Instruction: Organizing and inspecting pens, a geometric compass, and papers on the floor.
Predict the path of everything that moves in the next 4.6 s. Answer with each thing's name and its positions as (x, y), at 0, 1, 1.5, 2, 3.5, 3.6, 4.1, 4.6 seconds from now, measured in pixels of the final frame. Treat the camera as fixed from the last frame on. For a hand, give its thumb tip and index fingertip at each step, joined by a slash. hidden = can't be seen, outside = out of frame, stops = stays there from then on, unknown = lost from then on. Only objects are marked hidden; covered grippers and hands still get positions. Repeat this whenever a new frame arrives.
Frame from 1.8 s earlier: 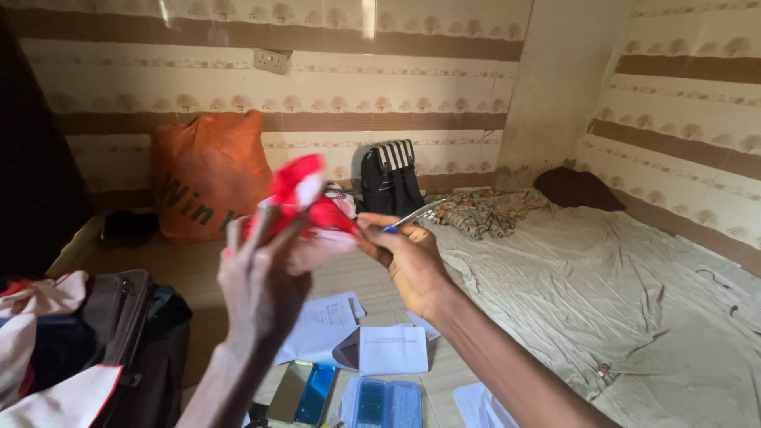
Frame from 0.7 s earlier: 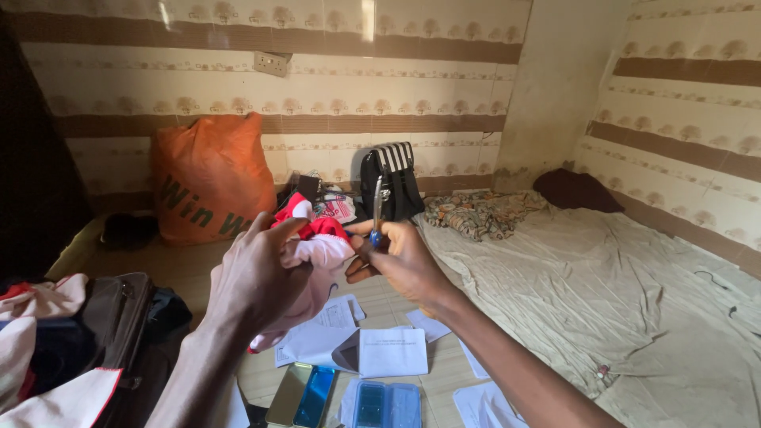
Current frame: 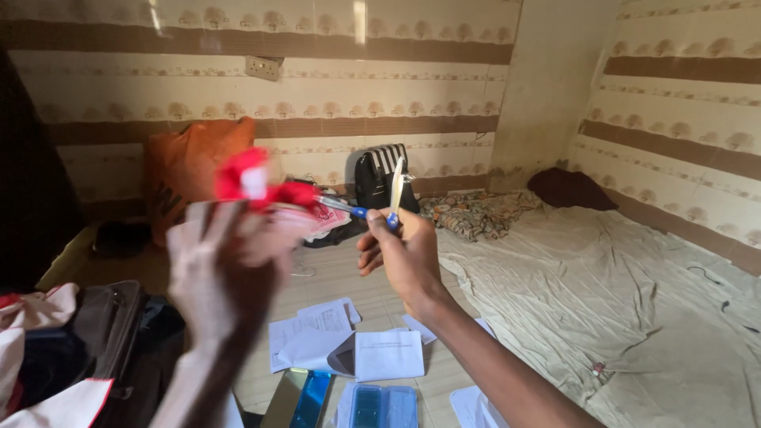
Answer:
red and pink cloth: (274, 204) (245, 242) (301, 272) (320, 299) (284, 247) (284, 249) (274, 251) (301, 209)
blue-topped compass with pencil clamp: (396, 194) (399, 197) (374, 197) (368, 188) (348, 226) (347, 230) (372, 204) (359, 214)
blue-topped metal divider: (341, 206) (340, 216) (337, 256) (333, 248) (295, 210) (296, 211) (331, 189) hidden
left hand: (272, 249)/(261, 199) (240, 269)/(236, 229) (278, 236)/(294, 258) (318, 253)/(337, 266) (299, 231)/(283, 236) (300, 233)/(284, 237) (265, 233)/(253, 240) (302, 253)/(306, 208)
right hand: (372, 221)/(362, 230) (375, 220)/(367, 233) (364, 227)/(362, 242) (359, 214)/(354, 227) (310, 256)/(315, 252) (312, 258)/(316, 254) (343, 225)/(341, 233) (340, 237)/(332, 243)

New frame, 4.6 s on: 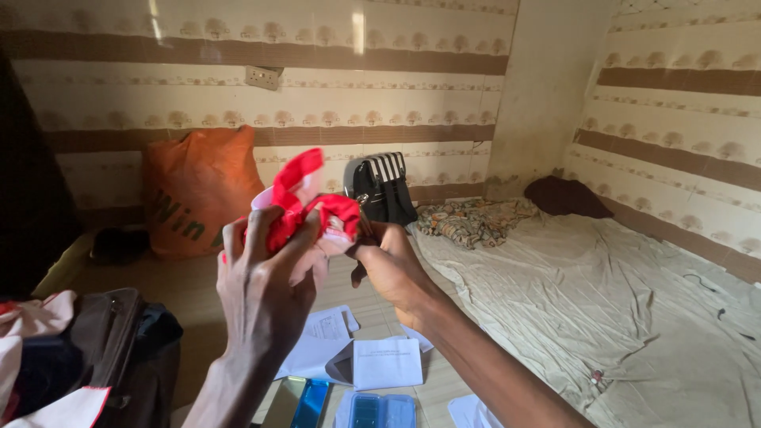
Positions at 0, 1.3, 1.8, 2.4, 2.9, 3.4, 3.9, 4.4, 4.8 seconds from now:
red and pink cloth: (307, 216) (305, 292) (308, 297) (286, 264) (292, 234) (295, 241) (277, 271) (302, 287) (313, 295)
blue-topped compass with pencil clamp: (363, 221) (343, 233) (345, 237) (342, 233) (345, 221) (337, 224) (332, 214) (356, 225) (358, 232)
blue-topped metal divider: hidden (292, 225) (294, 220) (322, 232) (315, 229) (308, 226) (300, 223) (304, 239) (304, 236)
left hand: (307, 259)/(312, 216) (318, 237)/(317, 237) (311, 236)/(311, 240) (294, 231)/(284, 221) (299, 275)/(318, 222) (288, 271)/(309, 213) (263, 227)/(273, 223) (301, 255)/(309, 235) (314, 238)/(314, 254)
right hand: (344, 243)/(336, 249) (324, 259)/(326, 271) (320, 260)/(323, 265) (330, 258)/(330, 267) (341, 241)/(336, 252) (338, 248)/(333, 262) (344, 231)/(357, 256) (344, 230)/(344, 262) (340, 228)/(349, 267)

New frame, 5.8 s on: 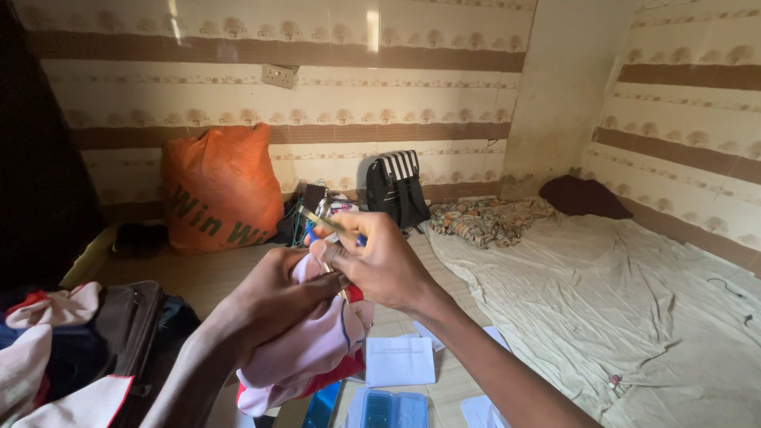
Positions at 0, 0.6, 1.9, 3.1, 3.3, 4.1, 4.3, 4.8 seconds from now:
red and pink cloth: (307, 339) (274, 331) (235, 219) (246, 233) (244, 265) (289, 250) (306, 260) (315, 287)
blue-topped compass with pencil clamp: (331, 225) (376, 204) (371, 199) (379, 198) (400, 193) (398, 191) (400, 188) (367, 189)
blue-topped metal divider: (329, 271) (330, 245) (325, 205) (319, 212) (338, 202) (341, 215) (350, 218) (288, 186)
left hand: (340, 285)/(325, 298) (315, 272)/(305, 286) (275, 246)/(276, 212) (268, 248)/(276, 214) (236, 238)/(231, 221) (312, 240)/(298, 218) (320, 247)/(311, 228) (278, 227)/(295, 229)
right hand: (312, 248)/(314, 241) (346, 222)/(358, 230) (352, 211)/(359, 215) (356, 210)/(362, 228) (371, 199)/(373, 221) (380, 189)/(383, 222) (383, 182)/(386, 216) (378, 193)/(364, 203)

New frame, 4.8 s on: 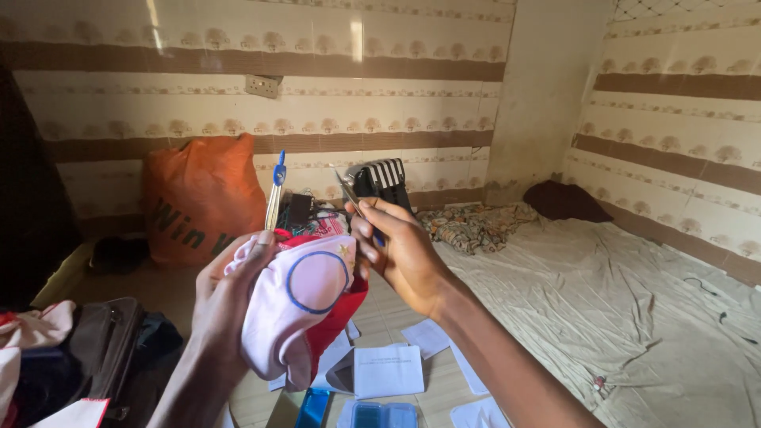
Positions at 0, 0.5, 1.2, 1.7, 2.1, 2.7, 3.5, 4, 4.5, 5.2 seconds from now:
red and pink cloth: (302, 300) (302, 306) (305, 327) (310, 312) (307, 298) (308, 296) (274, 220) (265, 231) (285, 253) (262, 253)
blue-topped compass with pencil clamp: (353, 200) (352, 197) (323, 203) (295, 227) (293, 228) (300, 233) (308, 229) (314, 227) (320, 222) (303, 231)
blue-topped metal divider: (275, 199) (293, 207) (363, 202) (348, 209) (361, 213) (362, 227) (363, 197) (371, 201) (381, 206) (368, 206)
left hand: (264, 239)/(281, 241) (276, 243)/(292, 252) (310, 261)/(312, 272) (305, 244)/(314, 255) (293, 236)/(299, 240) (287, 233)/(293, 239) (311, 246)/(301, 221) (304, 258)/(301, 222) (306, 240)/(302, 199) (271, 257)/(278, 229)
right hand: (365, 204)/(350, 214) (354, 213)/(341, 208) (327, 226)/(318, 230) (318, 239)/(317, 235) (317, 240)/(324, 240) (332, 254)/(333, 253) (334, 232)/(342, 236) (336, 230)/(351, 244) (347, 231)/(356, 243) (334, 233)/(345, 248)

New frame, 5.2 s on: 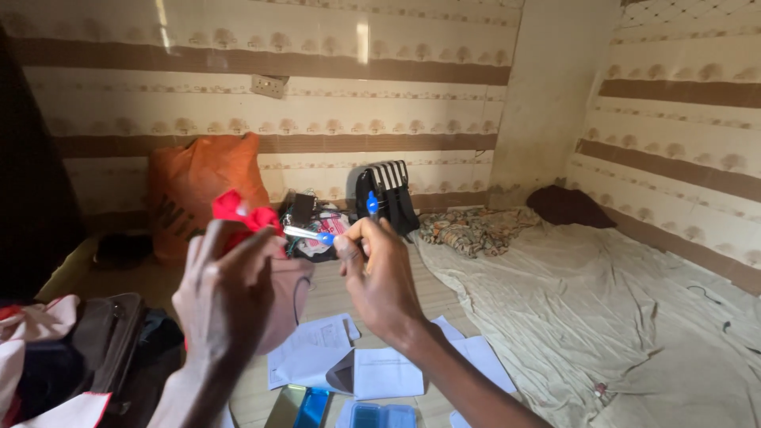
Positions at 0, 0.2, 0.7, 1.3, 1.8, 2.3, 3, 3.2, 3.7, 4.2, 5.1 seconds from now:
red and pink cloth: (268, 256) (285, 225) (255, 244) (286, 224) (313, 242) (306, 256) (286, 245) (307, 252) (312, 249) (284, 262) (297, 288)
blue-topped compass with pencil clamp: (308, 234) (322, 232) (326, 236) (334, 236) (334, 233) (333, 229) (338, 227) (343, 238) (342, 242) (331, 244) (287, 235)
blue-topped metal divider: (373, 210) (373, 209) (391, 214) (387, 208) (370, 212) (384, 204) (394, 223) (376, 227) (359, 238) (353, 236) (339, 232)
left hand: (276, 259)/(284, 232) (289, 259)/(300, 224) (256, 239)/(257, 209) (302, 261)/(310, 221) (326, 285)/(338, 237) (306, 266)/(320, 225) (285, 250)/(290, 216) (314, 278)/(334, 235) (311, 279)/(334, 234) (281, 260)/(300, 225) (299, 249)/(292, 241)
right hand: (339, 237)/(350, 252) (340, 234)/(349, 247) (362, 233)/(365, 254) (359, 223)/(366, 247) (347, 236)/(351, 246) (355, 226)/(361, 248) (373, 226)/(367, 253) (359, 234)/(356, 263) (356, 239)/(347, 265) (352, 245)/(350, 271) (328, 261)/(330, 272)

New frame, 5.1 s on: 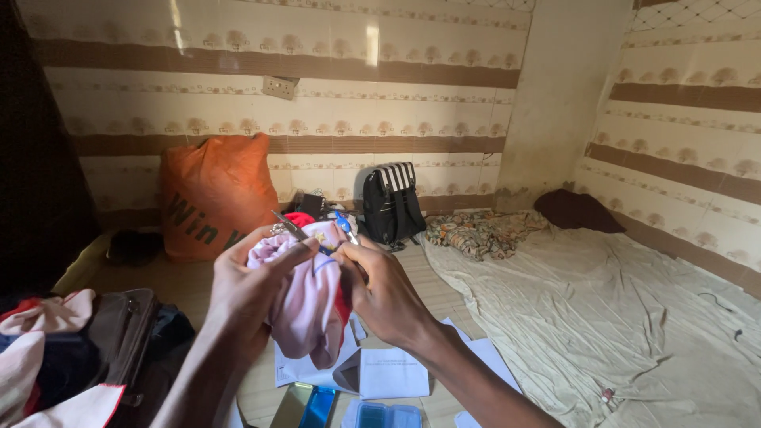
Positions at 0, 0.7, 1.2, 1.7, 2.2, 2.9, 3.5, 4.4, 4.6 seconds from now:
red and pink cloth: (307, 285) (284, 267) (303, 323) (300, 314) (279, 285) (304, 295) (321, 239) (285, 251) (286, 249)
blue-topped compass with pencil clamp: (297, 233) (337, 219) (318, 222) (318, 218) (349, 205) (324, 219) (347, 204) (341, 228) (341, 230)
blue-topped metal divider: (348, 231) (373, 225) (333, 254) (315, 251) (280, 224) (313, 241) (324, 246) (338, 253) (338, 253)
left hand: (309, 247)/(302, 239) (253, 233)/(255, 214) (302, 255)/(315, 266) (298, 249)/(306, 258) (255, 225)/(269, 230) (293, 229)/(293, 234) (347, 268)/(349, 245) (312, 273)/(321, 244) (298, 271)/(308, 238)
right hand: (337, 259)/(339, 270) (367, 235)/(364, 264) (361, 240)/(369, 264) (352, 242)/(341, 273) (364, 238)/(350, 256) (346, 253)/(340, 265) (365, 239)/(362, 249) (361, 258)/(357, 269) (363, 259)/(359, 274)

